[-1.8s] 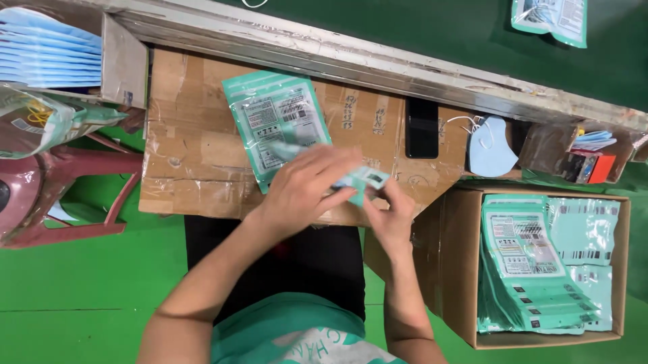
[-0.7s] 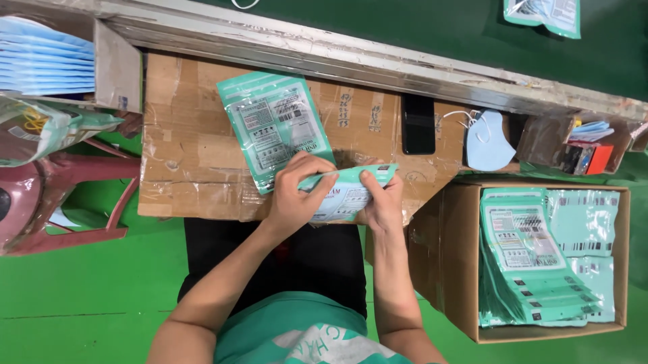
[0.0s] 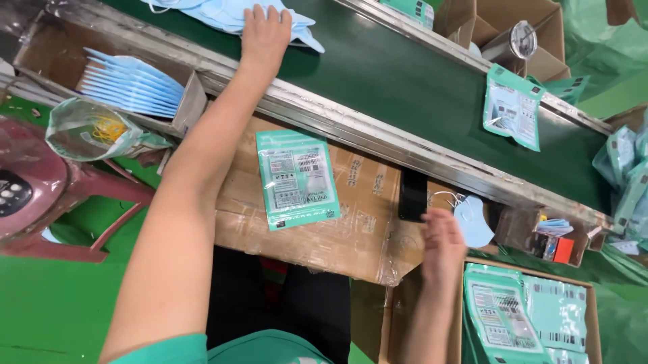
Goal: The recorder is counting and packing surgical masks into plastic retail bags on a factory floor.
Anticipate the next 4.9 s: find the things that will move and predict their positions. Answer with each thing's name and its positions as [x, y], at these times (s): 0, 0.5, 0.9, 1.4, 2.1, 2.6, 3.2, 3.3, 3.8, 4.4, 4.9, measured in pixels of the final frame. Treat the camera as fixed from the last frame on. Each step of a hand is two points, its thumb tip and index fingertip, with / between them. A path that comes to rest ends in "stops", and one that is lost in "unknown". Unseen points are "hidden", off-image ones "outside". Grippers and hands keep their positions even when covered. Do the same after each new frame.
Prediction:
green plastic mask bag: [402, 212] [456, 166] [503, 127] stops
green plastic mask bag: [297, 178] [297, 178] [297, 178] [297, 178] [297, 178] [332, 184] [336, 193] [327, 184] [375, 201] [378, 254] [380, 268]
stack of light blue masks: [258, 18] [422, 253] [383, 244] [381, 253] [346, 242] [335, 246] [347, 238] [347, 232] hidden hidden hidden
left hand: [277, 31]/[277, 9] [394, 250]/[420, 217] [370, 262]/[374, 204] [369, 262]/[367, 205] [305, 230]/[315, 221] [327, 219]/[331, 211] [337, 236]/[335, 230] [336, 225]/[330, 217] [366, 305]/[370, 294] [340, 227]/[342, 213] [357, 243]/[360, 238]
right hand: [445, 220]/[441, 212] [399, 243]/[423, 218] [377, 254]/[411, 228] [366, 256]/[404, 230] [367, 240]/[368, 229] [340, 238]/[350, 232] [359, 233]/[371, 220] [355, 242]/[358, 231] [374, 244]/[373, 239] [408, 251]/[409, 246] [395, 253]/[398, 251]

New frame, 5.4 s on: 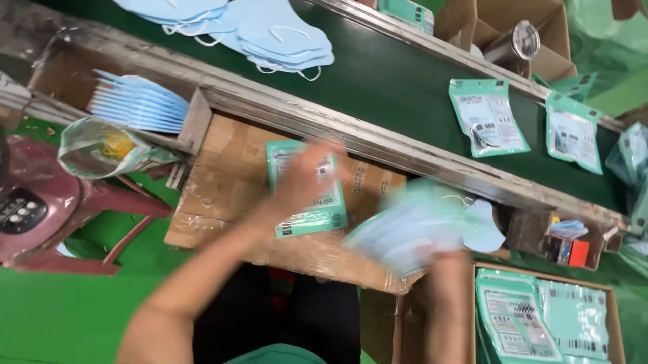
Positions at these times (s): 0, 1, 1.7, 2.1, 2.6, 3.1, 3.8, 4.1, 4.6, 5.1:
green plastic mask bag: [410, 227] [545, 159] stops
green plastic mask bag: [306, 190] [306, 190] [306, 190] [306, 190] [313, 197] [374, 205] [353, 213] [326, 245] [361, 267] [370, 264]
stack of light blue masks: [278, 35] [408, 246] [376, 260] [396, 258] [335, 257] [353, 256] hidden hidden hidden hidden
stack of light blue masks: hidden hidden hidden hidden hidden hidden [316, 79] [316, 79] [316, 79] [341, 117]
left hand: [346, 177]/[343, 154] [377, 259]/[391, 200] [370, 263]/[374, 227] [322, 237]/[330, 224] [324, 232]/[329, 227] [331, 232]/[317, 208] [371, 283]/[372, 273] [372, 259]/[374, 245] [353, 237]/[347, 236] [361, 246]/[358, 241]
right hand: [423, 243]/[435, 227] [397, 247]/[422, 221] [376, 267]/[404, 244] [412, 257]/[414, 248] [352, 242]/[350, 236] [374, 242]/[378, 235] [377, 248]/[378, 245] [372, 265]/[379, 256] [415, 247]/[414, 246] [378, 258]/[381, 253]

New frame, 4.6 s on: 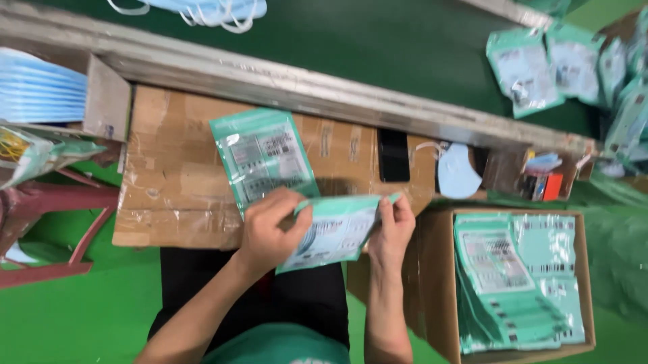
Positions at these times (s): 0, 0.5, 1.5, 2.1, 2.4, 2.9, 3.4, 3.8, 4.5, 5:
green plastic mask bag: [329, 231] [338, 224] hidden hidden hidden hidden [555, 89] stops
green plastic mask bag: [263, 160] [263, 160] [263, 160] [263, 160] [263, 160] [263, 160] [263, 160] [250, 170] [293, 172] [318, 174]
stack of light blue masks: [208, 10] [248, 63] [348, 196] [351, 210] [350, 205] [349, 200] [303, 217] [294, 220] [319, 207] hidden
left hand: [308, 207]/[302, 208] [322, 212]/[318, 208] [361, 208]/[371, 202] [349, 237]/[338, 175] [335, 228]/[339, 183] [337, 219]/[332, 178] [267, 206]/[272, 195] [283, 200]/[285, 191] [312, 214]/[311, 202] [339, 241]/[339, 234]
right hand: [383, 198]/[381, 198] [347, 216]/[350, 209] [366, 192]/[395, 159] [340, 223]/[377, 184] [339, 227]/[387, 182] [360, 218]/[368, 194] [333, 206]/[333, 194] [316, 207]/[315, 204] [336, 199]/[349, 186] [348, 209]/[343, 202]

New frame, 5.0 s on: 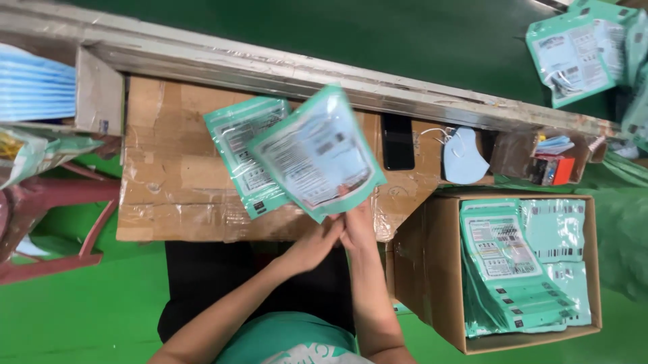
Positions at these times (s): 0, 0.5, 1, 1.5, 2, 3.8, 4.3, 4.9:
green plastic mask bag: [318, 154] [355, 192] [353, 228] [341, 223] [344, 223] [552, 81] stops
left hand: [342, 220]/[341, 214] [316, 194]/[316, 184] [302, 197]/[301, 189] [311, 202]/[312, 196] [315, 198]/[313, 198] [433, 229]/[452, 174] outside outside
right hand: [350, 188]/[344, 181] [365, 194]/[378, 175] [376, 182]/[374, 185] [338, 197]/[337, 191] [341, 201]/[341, 198] [328, 184]/[322, 183] [330, 189]/[323, 187] [335, 186]/[328, 181]

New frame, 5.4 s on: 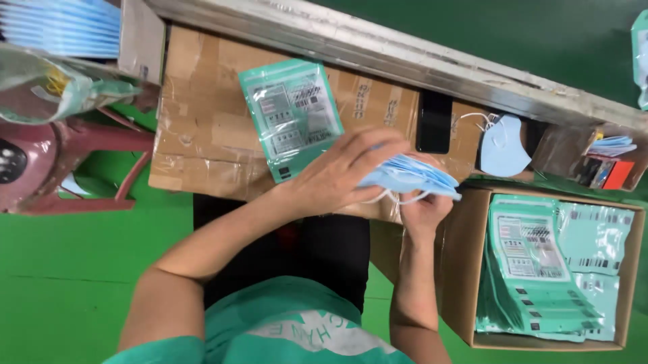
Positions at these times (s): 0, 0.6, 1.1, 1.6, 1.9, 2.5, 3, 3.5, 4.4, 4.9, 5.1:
green plastic mask bag: [292, 116] [292, 116] [292, 116] [285, 118] [302, 129] [339, 133] [348, 141] [324, 181] [359, 202] [399, 158] hidden
stack of light blue masks: [410, 178] [368, 189] [379, 172] [329, 176] [328, 189] [346, 185] hidden hidden hidden hidden hidden
left hand: [374, 194]/[394, 150] [358, 212]/[351, 145] [342, 178]/[339, 151] [314, 164]/[318, 154] [313, 160]/[314, 153] [331, 173]/[326, 159] [356, 193]/[355, 174] [357, 191]/[356, 177] [349, 188]/[346, 180] [317, 116]/[312, 92] outside
right hand: [394, 181]/[413, 162] [357, 199]/[395, 161] [395, 182]/[399, 170] [346, 166]/[349, 152] [340, 177]/[344, 169] [364, 167]/[380, 152] [368, 177]/[363, 167] [377, 192]/[382, 183] [394, 181]/[392, 178] [422, 178]/[426, 164] [569, 150]/[565, 128]

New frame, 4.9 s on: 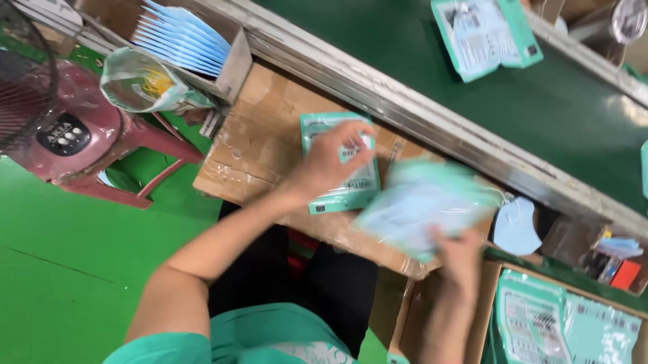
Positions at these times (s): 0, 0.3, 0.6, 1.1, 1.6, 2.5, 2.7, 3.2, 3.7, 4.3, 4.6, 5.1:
stack of light blue masks: hidden outside outside [443, 240] [401, 222] [376, 209] [377, 208] [378, 208] [374, 203] [334, 156] [304, 161] [313, 162]
small bunch of light blue masks: hidden hidden hidden hidden hidden hidden hidden hidden hidden [431, 64] outside outside
left hand: [369, 152]/[371, 132] [286, 6]/outside outside [405, 239]/[430, 195] [384, 242]/[396, 186] [349, 210]/[366, 213] [348, 207]/[366, 211] [351, 204]/[367, 204] [347, 199]/[361, 197] [323, 175]/[324, 160] [296, 177]/[298, 163] [300, 177]/[299, 161]
right hand: [442, 231]/[447, 219] [584, 232]/[582, 212] [450, 217]/[449, 207] [421, 230]/[443, 214] [383, 233]/[425, 207] [411, 229]/[417, 219] [408, 230]/[413, 220] [401, 232]/[401, 228] [394, 226]/[396, 219] [450, 94]/[460, 84] unknown

